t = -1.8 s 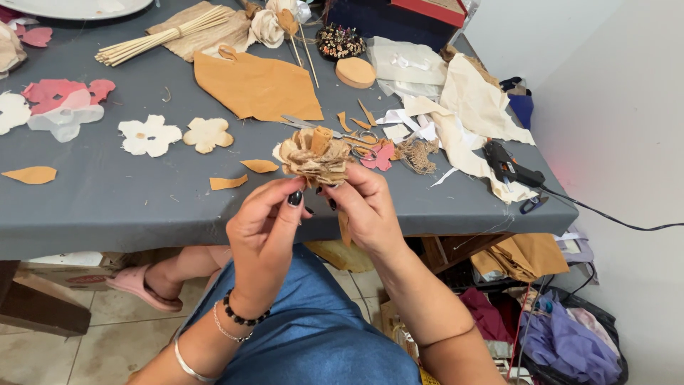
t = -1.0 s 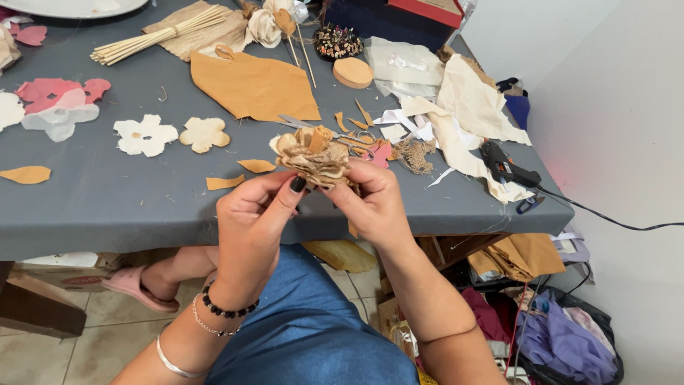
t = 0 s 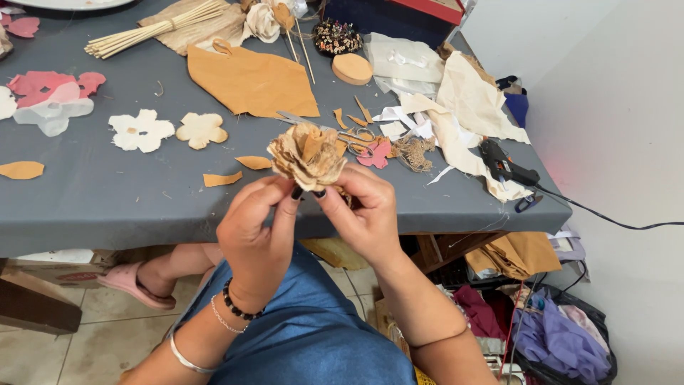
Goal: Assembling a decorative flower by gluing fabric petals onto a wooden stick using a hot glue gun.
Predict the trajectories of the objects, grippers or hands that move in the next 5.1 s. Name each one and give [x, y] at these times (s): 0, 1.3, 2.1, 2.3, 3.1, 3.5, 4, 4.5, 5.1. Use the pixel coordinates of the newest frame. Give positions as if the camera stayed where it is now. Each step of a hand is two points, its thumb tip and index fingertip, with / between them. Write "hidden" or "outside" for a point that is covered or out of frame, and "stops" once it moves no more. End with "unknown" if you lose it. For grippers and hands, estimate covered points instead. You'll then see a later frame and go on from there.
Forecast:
fabric flower on wooden stick: [307, 157] [305, 162] [315, 170] [319, 167] [369, 183] [388, 179] [400, 150] [514, 138] [500, 153]
black hot glue gun: [501, 164] [501, 164] [501, 164] [501, 164] [501, 164] [501, 164] [499, 160] [556, 146] [568, 229]
tan fabric strip: [344, 197] [352, 199] [353, 198] [351, 213] [405, 205] [432, 209] [435, 191] [505, 184] [505, 212]
left hand: [293, 186]/[293, 186] [300, 190]/[296, 185] [302, 193]/[300, 192] [309, 196]/[305, 189] [361, 208]/[356, 201] [380, 198]/[372, 198] [392, 177]/[389, 175] [496, 166]/[492, 161] [487, 180]/[483, 176]
right hand: [320, 188]/[316, 185] [328, 198]/[329, 192] [322, 197]/[330, 189] [324, 191]/[329, 186] [417, 211]/[410, 207] [472, 215]/[465, 210] [526, 183]/[507, 146] [554, 165]/[555, 147] [565, 245]/[556, 224]

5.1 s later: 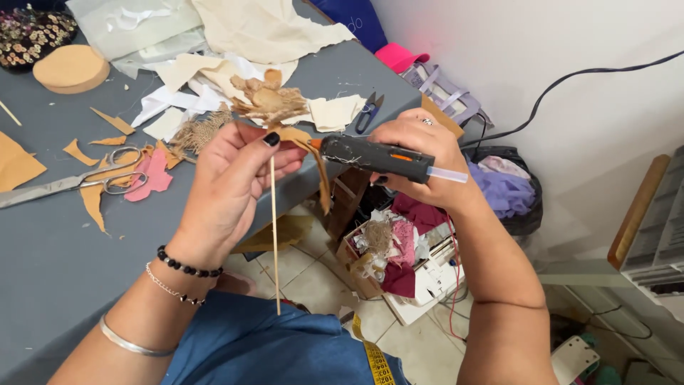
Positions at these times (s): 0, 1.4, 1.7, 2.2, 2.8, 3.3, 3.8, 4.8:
fabric flower on wooden stick: [268, 102] [231, 111] [206, 104] [183, 103] [133, 127] [132, 121] [134, 119] [82, 124]
black hot glue gun: [376, 157] [357, 161] [353, 163] [338, 163] [311, 171] [309, 183] [310, 196] [356, 86]
tan fabric strip: [318, 166] [283, 153] [269, 148] [244, 141] [217, 166] [218, 168] [214, 168] [159, 153]
left hand: [275, 142]/[268, 140] [240, 159]/[238, 140] [220, 156]/[217, 134] [197, 154]/[183, 148] [154, 173]/[137, 162] [152, 160]/[140, 149] [151, 158]/[141, 147] [109, 169]/[103, 146]
right hand: [380, 179]/[372, 150] [360, 181]/[356, 164] [357, 182]/[353, 165] [338, 180]/[344, 162] [315, 190]/[320, 167] [314, 197]/[320, 173] [315, 210]/[318, 183] [364, 112]/[356, 89]

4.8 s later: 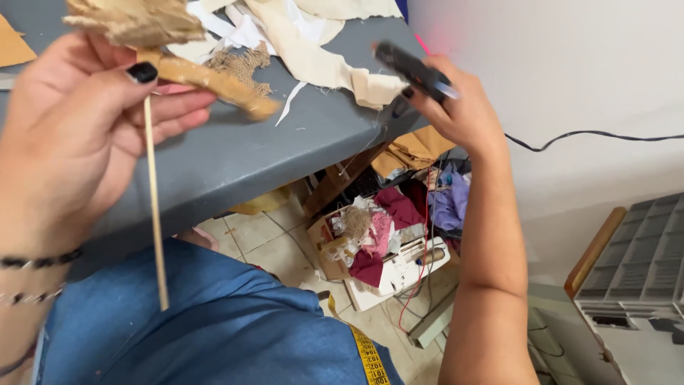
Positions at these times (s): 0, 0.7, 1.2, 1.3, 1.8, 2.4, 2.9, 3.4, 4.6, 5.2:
fabric flower on wooden stick: [137, 21] [64, 209] outside outside outside outside outside [5, 256] outside outside
black hot glue gun: [411, 71] [347, 71] stops
tan fabric strip: [214, 82] [161, 238] [58, 290] hidden hidden hidden hidden hidden [129, 267] [89, 248]
left hand: [154, 85]/[154, 56] [23, 284]/[49, 261] outside outside outside outside outside outside outside outside
right hand: [414, 99]/[413, 73] [151, 215]/[124, 212] [65, 279]/[46, 281] [49, 294]/[47, 287] [56, 264]/[45, 253] [47, 268]/[35, 257] [47, 286]/[33, 286] [54, 307]/[51, 293] [580, 194]/[585, 182] [338, 133]/[343, 95]

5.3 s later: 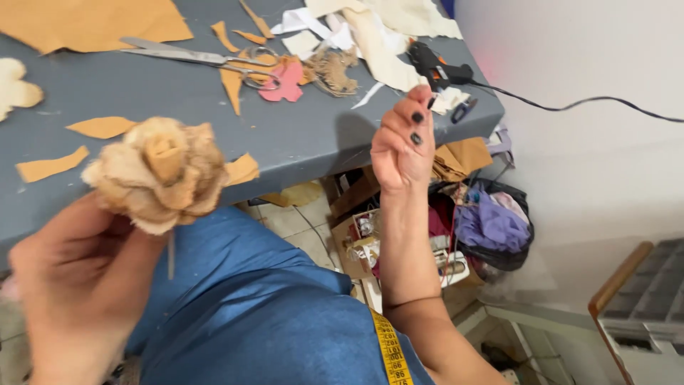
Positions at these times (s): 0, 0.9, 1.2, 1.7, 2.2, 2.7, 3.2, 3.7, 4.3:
fabric flower on wooden stick: [158, 173] [198, 176] [205, 179] [208, 169] [209, 168] [211, 167] [180, 174] [185, 167] [218, 169]
tan fabric strip: [242, 169] hidden hidden hidden hidden hidden [268, 194] [262, 187] hidden
left hand: [167, 211]/[158, 193] [191, 223]/[185, 193] [190, 224]/[183, 191] [188, 213]/[185, 199] [192, 209]/[185, 206] [201, 217]/[186, 193] [179, 216]/[186, 222] [177, 209]/[180, 211] [198, 211]/[209, 195]
right hand: [424, 102]/[425, 101] [245, 196]/[220, 185] [240, 196]/[231, 192] [239, 187]/[237, 175] [228, 204]/[232, 192] [237, 194]/[237, 177] [302, 183]/[276, 162] [459, 131]/[457, 133] [258, 191]/[238, 180]

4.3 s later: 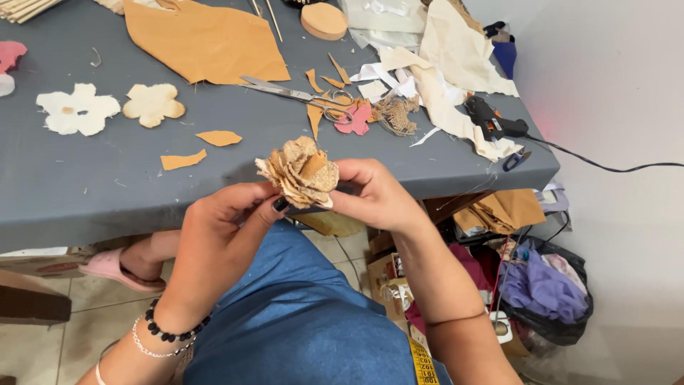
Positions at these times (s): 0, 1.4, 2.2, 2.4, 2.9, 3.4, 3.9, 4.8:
fabric flower on wooden stick: [299, 173] [283, 175] [267, 165] [263, 165] [287, 172] [291, 172] [293, 165] [308, 173]
tan fabric strip: hidden hidden [319, 191] [314, 187] [318, 204] hidden hidden [331, 202]
left hand: [280, 203]/[289, 193] [276, 198]/[271, 205] [263, 201]/[270, 200] [262, 201]/[269, 198] [280, 207]/[285, 203] [279, 202]/[280, 189] [280, 187]/[273, 187] [285, 199]/[285, 188]
right hand: [326, 196]/[310, 186] [322, 194]/[303, 182] [443, 167]/[436, 154] [458, 179]/[449, 193] [323, 191]/[311, 185] [319, 186]/[320, 185] [300, 198]/[298, 185] [312, 208]/[316, 197]

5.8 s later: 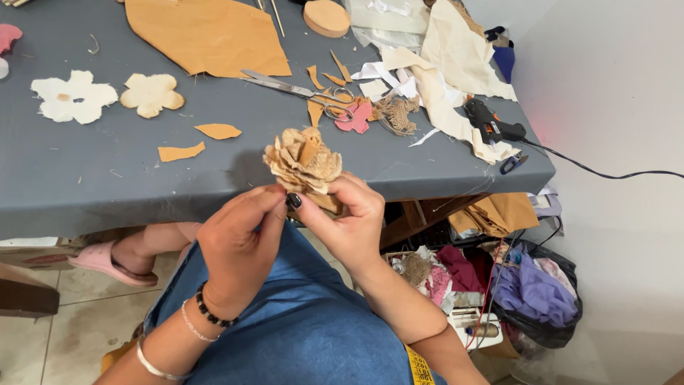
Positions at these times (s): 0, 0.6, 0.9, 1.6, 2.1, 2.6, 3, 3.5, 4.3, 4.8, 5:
fabric flower on wooden stick: [302, 161] [297, 164] [286, 157] [291, 163] [308, 164] [313, 164] [313, 156] [306, 155] [307, 157] [312, 153] [300, 150]
tan fabric strip: [324, 201] [327, 195] [328, 191] [319, 200] [293, 186] [300, 192] [306, 188] [300, 185] hidden hidden hidden
left hand: [284, 197]/[283, 190] [282, 196]/[278, 192] [279, 190]/[276, 187] [292, 192]/[283, 171] [290, 199]/[277, 172] [291, 199]/[265, 177] [297, 207]/[270, 195] [295, 204]/[291, 191] [289, 207]/[288, 196] [293, 205]/[291, 189] [287, 200]/[291, 186]
right hand: [297, 198]/[309, 194] [310, 204]/[303, 186] [319, 202]/[317, 180] [305, 203]/[305, 193] [302, 203]/[301, 197] [298, 208]/[307, 201] [308, 194]/[303, 189] [302, 195]/[310, 187] [296, 202]/[300, 188] [306, 191]/[300, 193] [303, 194]/[295, 197]

